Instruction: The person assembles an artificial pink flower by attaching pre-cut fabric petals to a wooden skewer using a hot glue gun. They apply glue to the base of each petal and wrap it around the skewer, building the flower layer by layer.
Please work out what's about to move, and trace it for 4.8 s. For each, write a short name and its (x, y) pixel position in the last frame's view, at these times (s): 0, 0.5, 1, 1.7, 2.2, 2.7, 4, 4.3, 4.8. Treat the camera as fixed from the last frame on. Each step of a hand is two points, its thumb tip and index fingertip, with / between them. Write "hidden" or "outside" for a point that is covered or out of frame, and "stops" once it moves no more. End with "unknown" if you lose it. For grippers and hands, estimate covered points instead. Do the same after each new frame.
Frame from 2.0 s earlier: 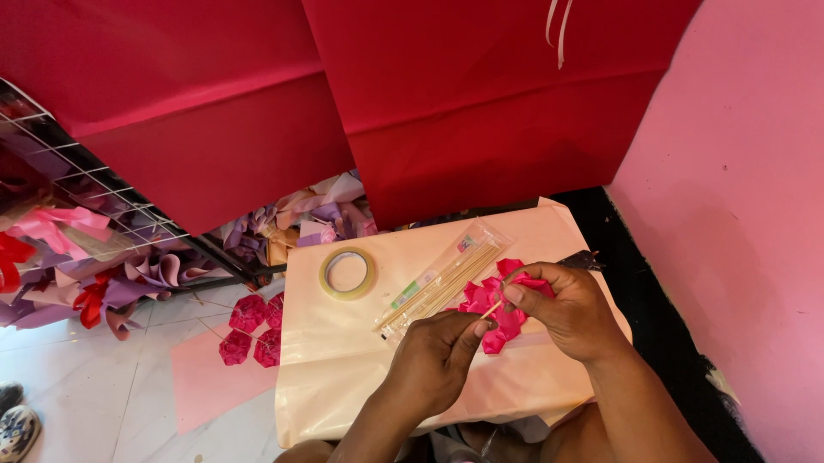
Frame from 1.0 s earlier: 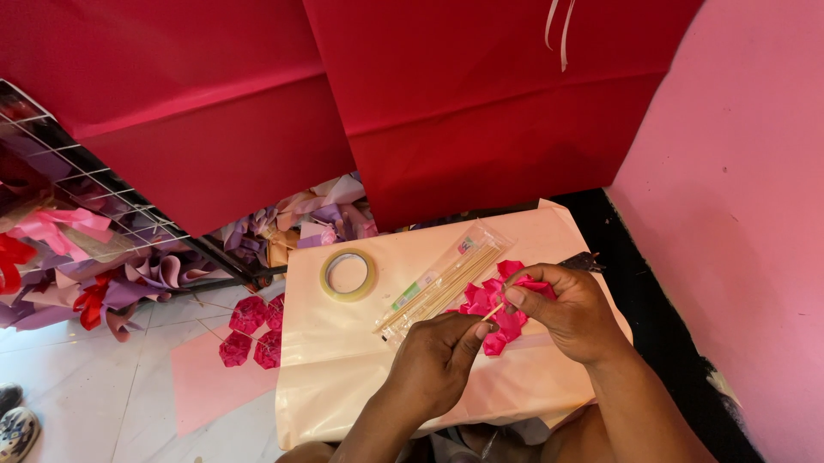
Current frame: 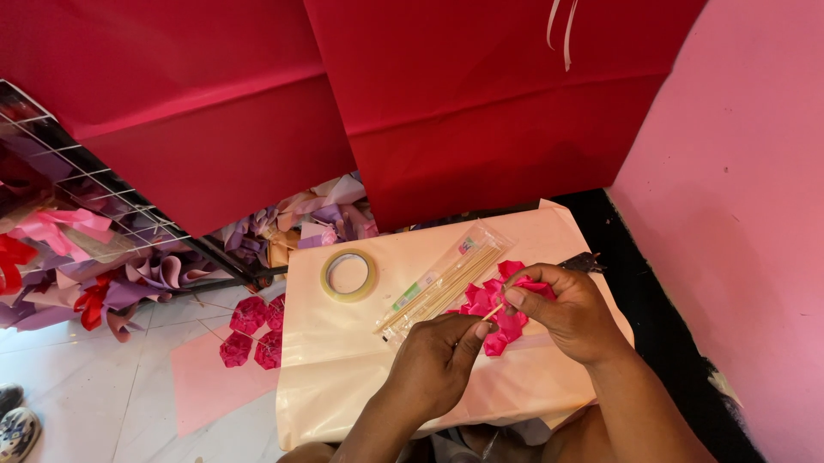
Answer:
pink fabric flower on wooden skewer: (512, 292) (486, 271) (470, 258) (476, 264) (489, 292) (491, 287) (486, 294) (481, 284) (459, 272)
left hand: (487, 323)/(465, 358) (462, 309)/(485, 317) (447, 298)/(459, 319) (445, 298)/(462, 291) (465, 307)/(470, 321) (469, 308)/(478, 292) (481, 312)/(482, 320) (473, 307)/(475, 311) (452, 293)/(459, 300)
right hand: (509, 291)/(506, 296) (574, 242)/(556, 245) (534, 260)/(524, 257) (486, 317)/(493, 280) (484, 306)/(494, 302) (492, 305)/(497, 314) (504, 303)/(502, 313) (552, 297)/(607, 281) (563, 280)/(549, 284)

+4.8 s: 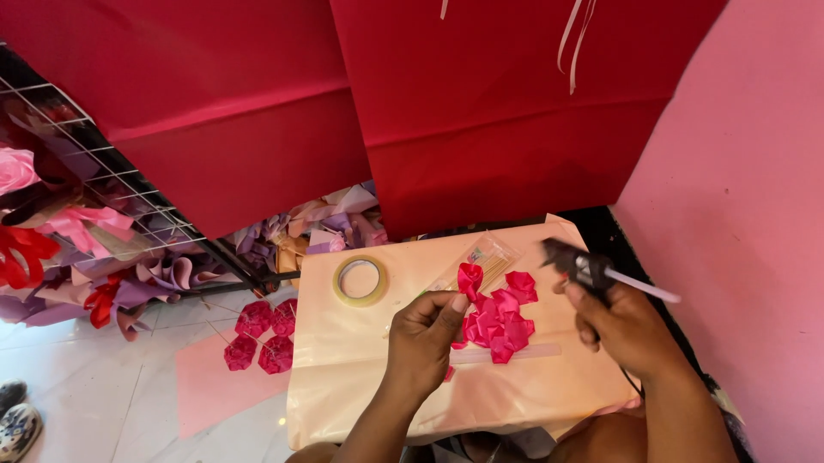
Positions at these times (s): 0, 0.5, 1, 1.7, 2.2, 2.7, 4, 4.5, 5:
pink fabric flower on wooden skewer: (470, 279) (473, 280) (470, 279) (472, 279) (477, 283) (483, 290) (483, 292) (470, 280) (470, 280)
black hot glue gun: (579, 268) (537, 300) (542, 297) (553, 291) (566, 284) stops
left hand: (463, 299)/(469, 306) (463, 300)/(471, 313) (461, 296)/(470, 307) (461, 295)/(473, 306) (467, 302)/(479, 315) (473, 311)/(482, 319) (477, 313)/(484, 322) (462, 299)/(474, 312) (461, 300)/(476, 309)
right hand: (569, 290)/(555, 294) (545, 332)/(516, 303) (553, 328)/(520, 323) (528, 303)/(544, 262) (483, 304)/(495, 250) (489, 309)/(502, 252) (491, 312)/(501, 257) (575, 253)/(551, 260) (576, 267)/(575, 262)

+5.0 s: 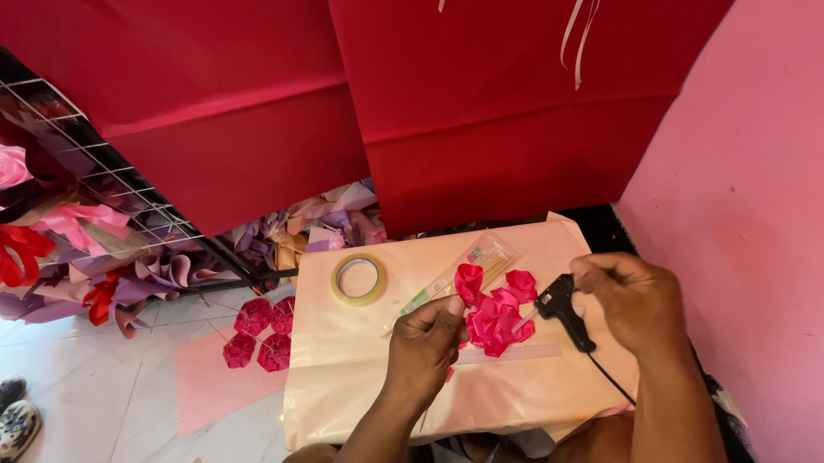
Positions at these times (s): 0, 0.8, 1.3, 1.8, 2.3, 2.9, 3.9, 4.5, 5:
pink fabric flower on wooden skewer: (469, 280) (452, 275) (446, 266) (449, 268) (453, 269) (442, 266) (455, 268) (450, 273) (462, 276)
black hot glue gun: (559, 300) (559, 300) (578, 286) (514, 287) (492, 291) (571, 284) stops
pink fabric petal: hidden hidden hidden hidden hidden (507, 320) (501, 315) (497, 308) (509, 300)
left hand: (459, 300)/(474, 310) (447, 319)/(467, 306) (454, 301)/(469, 289) (460, 301)/(472, 292) (464, 305)/(476, 293) (451, 300)/(466, 293) (452, 305)/(472, 299) (480, 317)/(477, 311) (460, 307)/(484, 309)
right hand: (577, 267)/(575, 262) (581, 254)/(578, 307) (585, 319)/(597, 294) (527, 316)/(504, 281) (518, 318)/(496, 305) (576, 307)/(607, 277) (501, 329)/(523, 338) (495, 326)/(491, 278) (492, 306)/(495, 305)

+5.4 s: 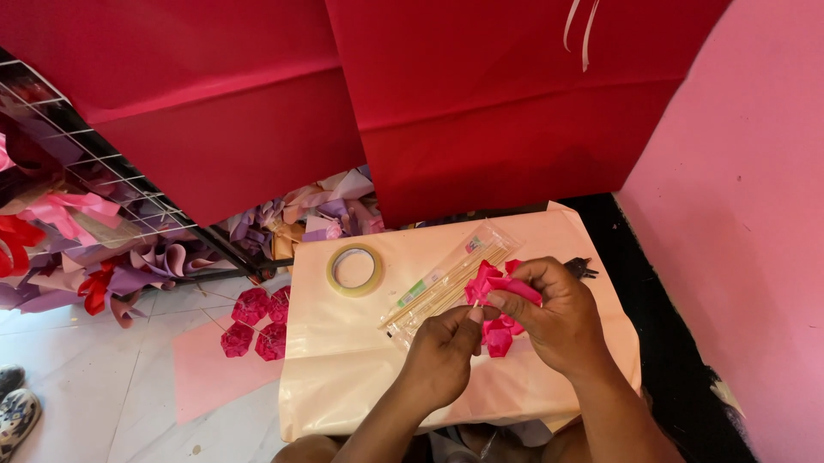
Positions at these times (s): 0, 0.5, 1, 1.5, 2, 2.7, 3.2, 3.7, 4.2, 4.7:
pink fabric flower on wooden skewer: (484, 282) (489, 287) (494, 295) (483, 280) (472, 280) (489, 299) (488, 300) (490, 304) (487, 302) (458, 312)
pink fabric petal: (514, 288) (519, 293) (523, 297) (507, 279) (486, 290) (500, 302) (502, 301) (505, 304) (502, 304) hidden
left hand: (477, 310)/(499, 321) (485, 314)/(479, 354) (493, 321)/(516, 331) (473, 303)/(490, 307) (461, 317)/(465, 335) (475, 317)/(492, 355) (478, 327)/(478, 363) (488, 334)/(472, 363) (483, 329)/(473, 366) (460, 339)/(450, 368)
right hand: (493, 296)/(509, 283) (491, 301)/(504, 279) (497, 298)/(505, 292) (494, 304)/(517, 247) (484, 308)/(494, 294) (492, 325)/(500, 341) (497, 330)/(499, 326) (499, 335)/(507, 329) (502, 342)/(500, 323) (549, 316)/(580, 283)

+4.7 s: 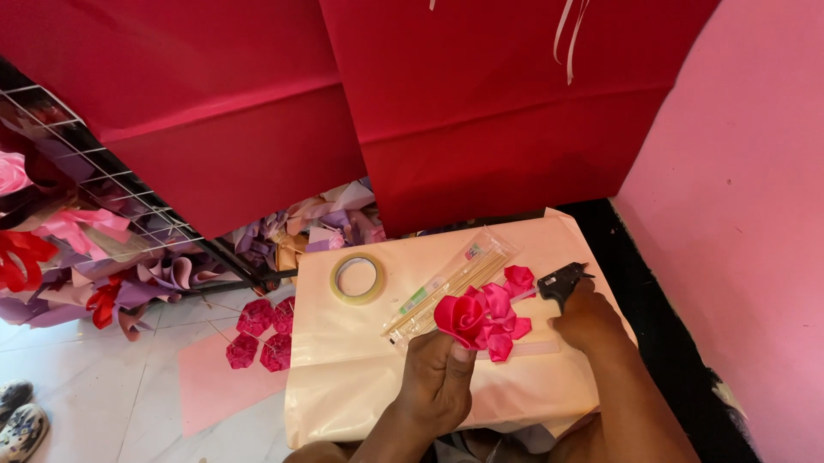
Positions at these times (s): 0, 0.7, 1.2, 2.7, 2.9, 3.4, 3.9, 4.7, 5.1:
pink fabric flower on wooden skewer: (460, 319) (444, 301) (445, 303) (483, 335) (483, 333) (484, 330) (483, 330) (480, 327) (467, 312)
black hot glue gun: (563, 283) (529, 319) (526, 320) (551, 281) stops
left hand: (462, 345)/(454, 373) (447, 329)/(453, 363) (450, 330)/(455, 362) (490, 374)/(479, 385) (481, 361)/(473, 382) (481, 356)/(467, 383) (482, 358)/(471, 386) (479, 357)/(461, 384) (459, 332)/(448, 372)
right hand: (551, 322)/(582, 289) (552, 357)/(519, 316) (548, 361)/(523, 358) (495, 360)/(513, 278) (496, 360)/(512, 284) (498, 355)/(512, 282) (495, 356)/(513, 277) (492, 353)/(507, 280) (566, 296)/(542, 298)

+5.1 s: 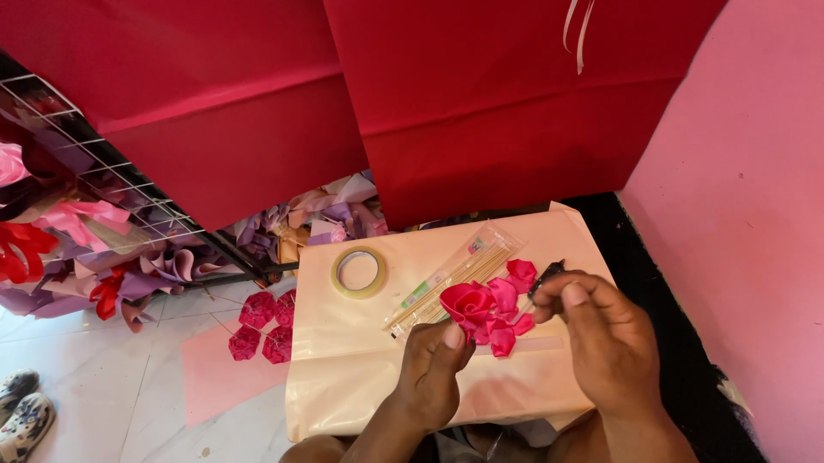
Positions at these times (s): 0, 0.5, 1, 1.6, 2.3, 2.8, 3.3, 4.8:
pink fabric flower on wooden skewer: (466, 306) (489, 348) (445, 281) (449, 279) (419, 268) (423, 269) (432, 267) (499, 307)
black hot glue gun: (550, 277) (550, 277) (574, 264) (503, 292) (559, 273) stops
pink fabric petal: hidden hidden hidden hidden (496, 300) (496, 300) (489, 308) (518, 315)
left hand: (458, 327)/(447, 367) (485, 370)/(463, 384) (442, 303)/(460, 335) (452, 300)/(468, 338) (426, 290)/(446, 324) (429, 293)/(451, 328) (438, 292)/(464, 316) (499, 334)/(508, 375)
right hand: (569, 291)/(544, 293) (576, 270)/(560, 250) (582, 300)/(596, 260) (512, 322)/(497, 316) (553, 287)/(578, 256) (541, 307)/(560, 281) (492, 313)/(487, 312) (514, 328)/(514, 293)

